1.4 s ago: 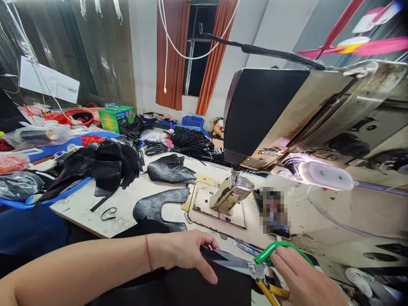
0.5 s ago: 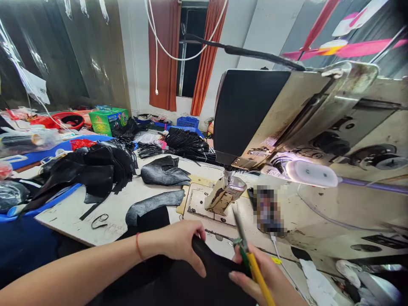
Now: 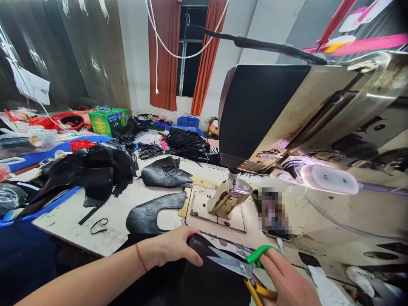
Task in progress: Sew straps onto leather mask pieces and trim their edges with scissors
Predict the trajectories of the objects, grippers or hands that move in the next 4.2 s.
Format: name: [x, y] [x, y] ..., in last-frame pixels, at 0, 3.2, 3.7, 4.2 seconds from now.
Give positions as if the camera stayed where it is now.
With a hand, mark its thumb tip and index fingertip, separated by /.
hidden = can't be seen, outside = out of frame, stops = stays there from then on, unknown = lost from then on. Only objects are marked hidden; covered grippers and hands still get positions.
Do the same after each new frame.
black leather mask piece: [201, 279] [192, 154] stops
left hand: [201, 269]/[208, 251] [210, 265]/[204, 235] [206, 257]/[201, 230] [206, 258]/[205, 231]

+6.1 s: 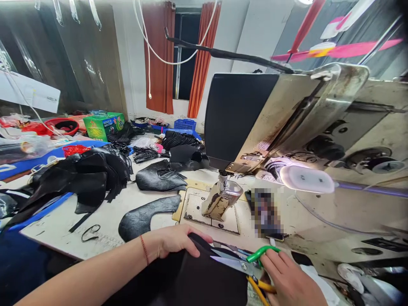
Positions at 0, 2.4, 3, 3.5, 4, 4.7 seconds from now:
scissors with green and yellow handles: [249, 268] hidden hidden [230, 270] [221, 260] [214, 264]
brown and black leather mask piece: [198, 279] [152, 210] [156, 213] [153, 216] [154, 215] [156, 213]
left hand: [198, 259]/[213, 242] [185, 243]/[183, 245] [179, 275]/[179, 271] [185, 284]/[184, 269] [178, 268]/[181, 270] [186, 268]/[184, 268]

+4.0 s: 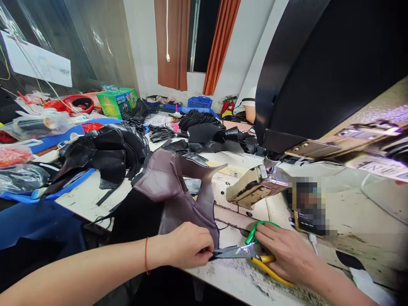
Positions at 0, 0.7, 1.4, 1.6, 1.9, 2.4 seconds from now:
scissors with green and yellow handles: [251, 251] [243, 253] [237, 258] [237, 260] [240, 263] [234, 264]
left hand: [204, 253]/[207, 255] [213, 255]/[211, 253] [217, 253]/[214, 253] [218, 251]/[214, 249] [216, 244]/[211, 243] [214, 238]/[210, 237]
right hand: [267, 247]/[263, 249] [266, 251]/[259, 252] [257, 254]/[253, 260] [257, 256]/[251, 262] [257, 259]/[252, 263] [250, 261]/[251, 270]

